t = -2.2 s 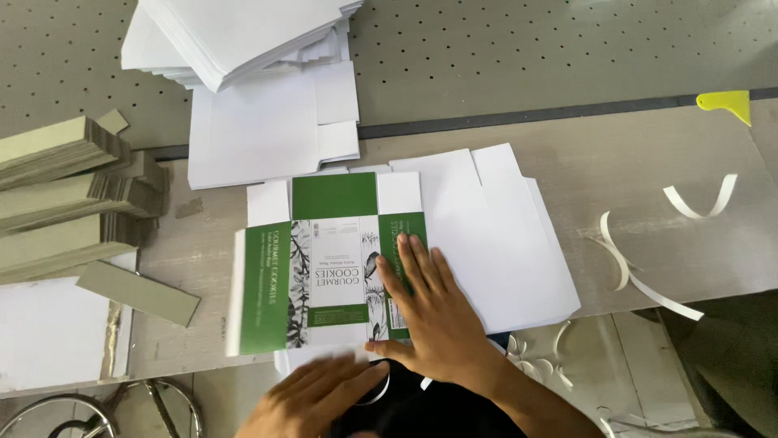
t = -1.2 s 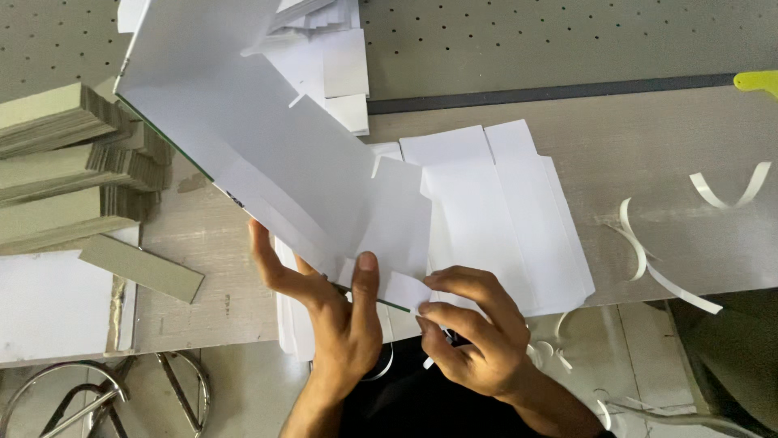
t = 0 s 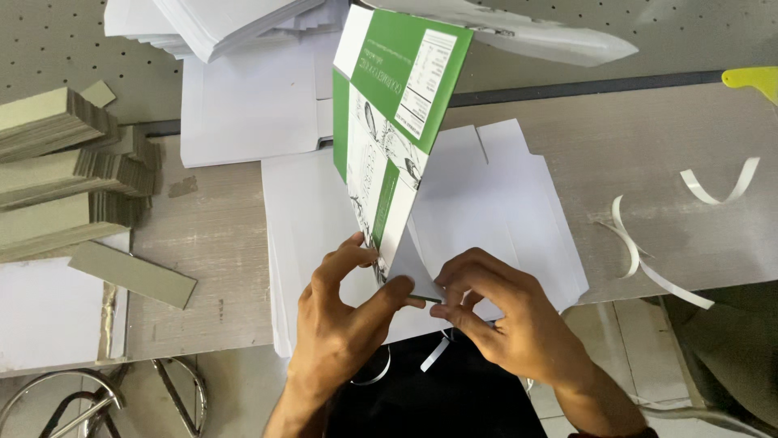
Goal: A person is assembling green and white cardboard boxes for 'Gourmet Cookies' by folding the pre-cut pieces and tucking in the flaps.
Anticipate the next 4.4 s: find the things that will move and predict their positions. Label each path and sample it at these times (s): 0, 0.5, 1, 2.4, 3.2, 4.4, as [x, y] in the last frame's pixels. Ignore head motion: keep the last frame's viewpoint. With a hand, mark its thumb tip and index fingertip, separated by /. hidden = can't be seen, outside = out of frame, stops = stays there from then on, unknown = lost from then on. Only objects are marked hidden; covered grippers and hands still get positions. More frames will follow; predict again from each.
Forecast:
green and white cookie box: [391, 140] [414, 155] [412, 160] [329, 196] [424, 333] [439, 340]
left hand: [391, 283]/[407, 289] [413, 284]/[421, 290] [410, 274]/[414, 280] [104, 311]/[143, 281] [355, 257]/[363, 262] [401, 275]/[389, 295]
right hand: [434, 318]/[450, 316] [435, 318]/[452, 317] [451, 309]/[453, 299] outside [421, 315]/[423, 228] [425, 320]/[419, 263]

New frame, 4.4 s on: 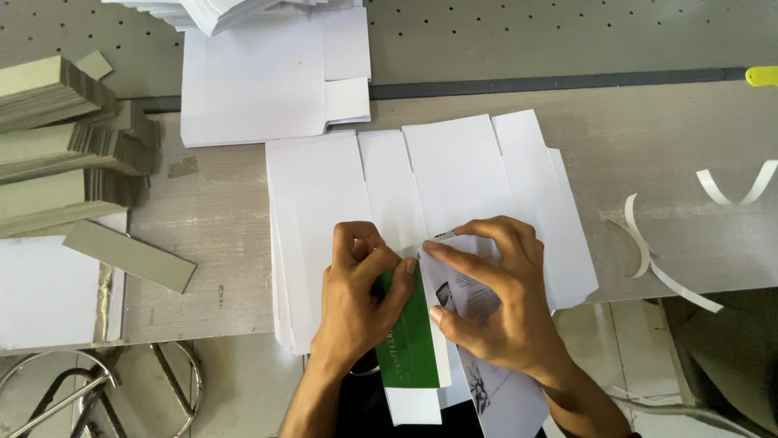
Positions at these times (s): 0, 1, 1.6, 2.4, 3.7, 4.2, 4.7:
green and white cookie box: [447, 335] [442, 342] [453, 307] [457, 292] [357, 267] [601, 273] [497, 307]
left hand: [410, 266]/[396, 286] [417, 270]/[407, 287] [428, 275]/[438, 228] [430, 277]/[441, 227] [243, 269]/[198, 217] [469, 314]/[411, 269] [440, 378]/[405, 317]
right hand: [434, 314]/[430, 255] [436, 267]/[426, 275] [465, 245]/[449, 203] [447, 400]/[429, 366] [591, 381]/[595, 296] [562, 307]/[558, 323] [520, 257]/[432, 251]

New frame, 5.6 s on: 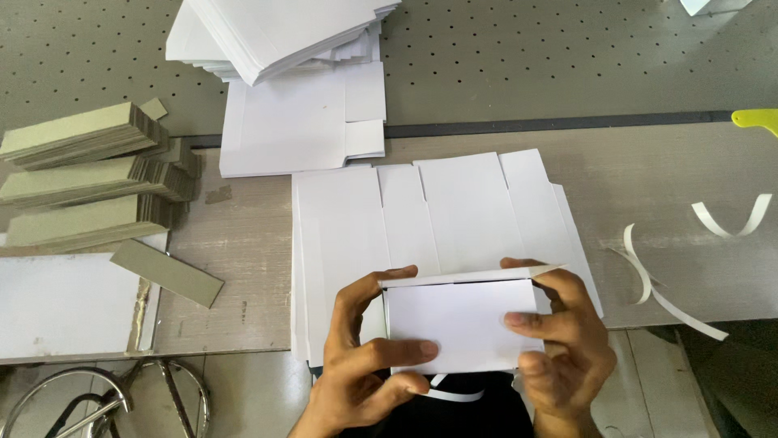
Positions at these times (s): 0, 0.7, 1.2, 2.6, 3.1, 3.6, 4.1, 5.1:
green and white cookie box: [462, 322] [491, 295] [445, 250] [431, 247] [480, 290] [478, 290] stops
left hand: [425, 392]/[433, 361] [426, 336]/[453, 320] [450, 319]/[466, 297] [423, 309]/[447, 291] [453, 365]/[444, 315] [414, 306]/[410, 276] [415, 303]/[412, 279] [405, 287]/[420, 273]
right hand: [533, 361]/[516, 333] [478, 366]/[472, 336] [452, 334]/[464, 331] [545, 268]/[552, 270] [577, 327]/[551, 239] [548, 305]/[540, 245] [548, 309]/[533, 254] [513, 347]/[504, 292]

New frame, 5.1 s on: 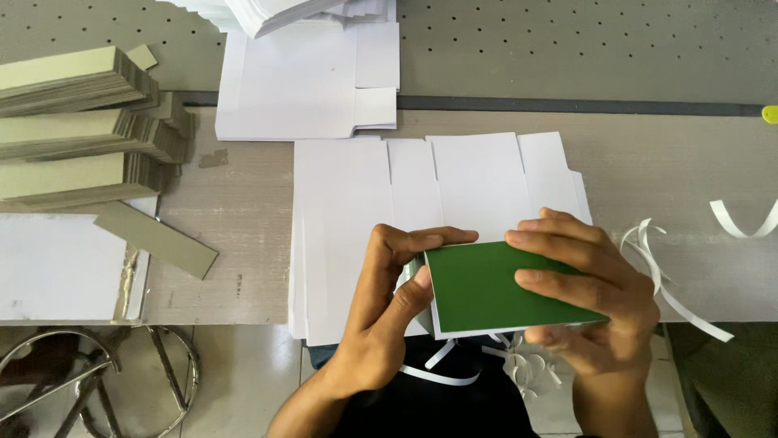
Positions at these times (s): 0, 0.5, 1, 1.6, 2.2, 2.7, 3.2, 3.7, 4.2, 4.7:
green and white cookie box: [504, 287] [507, 287] [520, 280] [539, 253] [535, 49] [587, 34] stops
green and white cookie box: [438, 207] [438, 207] [438, 207] [438, 207] [444, 234] [450, 231] [443, 226] [445, 226] [437, 224] [473, 233]
left hand: [425, 276]/[440, 261] [465, 344]/[479, 311] [454, 329]/[482, 340] [428, 321]/[450, 331] [434, 347]/[451, 276] [413, 334]/[425, 316] [412, 306]/[397, 310] [410, 308]/[391, 240] [422, 317]/[406, 289] [423, 325]/[408, 319]
right hand: [534, 344]/[527, 286] [544, 337]/[519, 298] [536, 354]/[535, 325] [609, 294]/[629, 262] [567, 18]/[572, 20] [531, 185]/[529, 133] [508, 304]/[497, 309] [383, 339]/[398, 251] [523, 304]/[559, 232] [569, 305]/[582, 281]

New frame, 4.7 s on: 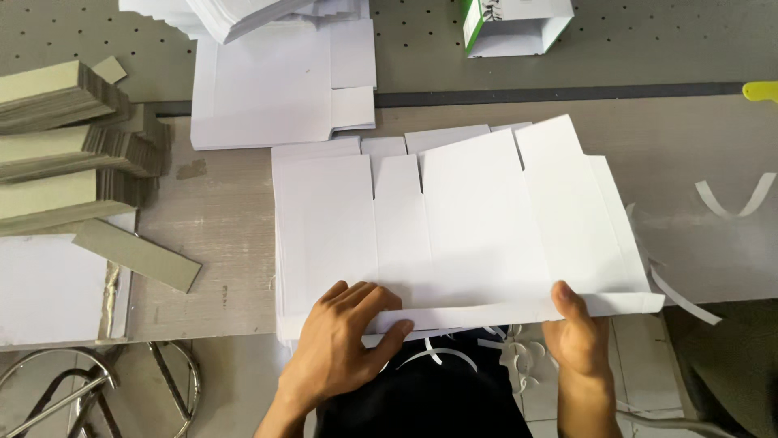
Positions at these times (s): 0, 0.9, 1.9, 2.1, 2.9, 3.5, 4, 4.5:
green and white cookie box: [456, 231] [425, 234] [334, 248] [342, 243] [317, 150] [419, 135] [342, 145] [497, 320]
left hand: [408, 328]/[393, 323] [459, 305]/[454, 257] [394, 365]/[384, 345] [360, 391]/[354, 310] [367, 258]/[302, 196] [412, 272]/[414, 273] [218, 296]/[212, 278] [289, 250]/[293, 259]
right hand: [555, 297]/[567, 272] [471, 329]/[506, 223] [367, 338]/[375, 249] [363, 354]/[371, 252] [415, 323]/[431, 320] [442, 295]/[449, 298] [442, 414]/[435, 435] [709, 300]/[690, 270]

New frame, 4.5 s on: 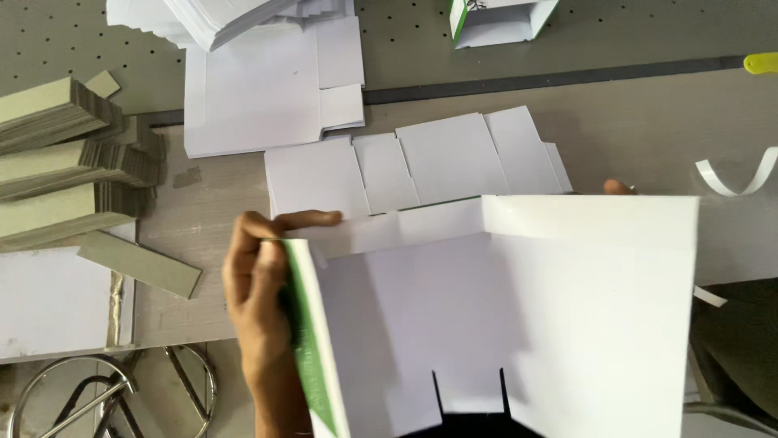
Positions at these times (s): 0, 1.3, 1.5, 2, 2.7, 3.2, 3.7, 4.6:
green and white cookie box: [486, 310] [438, 328] [439, 329] [441, 336] [446, 303] [446, 303] [454, 303] [453, 303]
bunch of curled white paper strips: [709, 296] [709, 296] [709, 296] [709, 296] [709, 296] [709, 296] [709, 296] [658, 269]
left hand: [273, 249]/[280, 258] [397, 259]/[392, 276] [397, 258]/[391, 275] [412, 260]/[409, 274] [414, 270]/[414, 223] [414, 270]/[415, 224] [412, 267]/[416, 219] [407, 272]/[403, 232]
right hand: [710, 281]/[689, 250] [412, 312]/[412, 257] [409, 315]/[411, 258] [426, 255]/[427, 271] [447, 263]/[431, 215] [441, 296]/[419, 256] [727, 187]/[715, 146] [680, 293]/[663, 246]

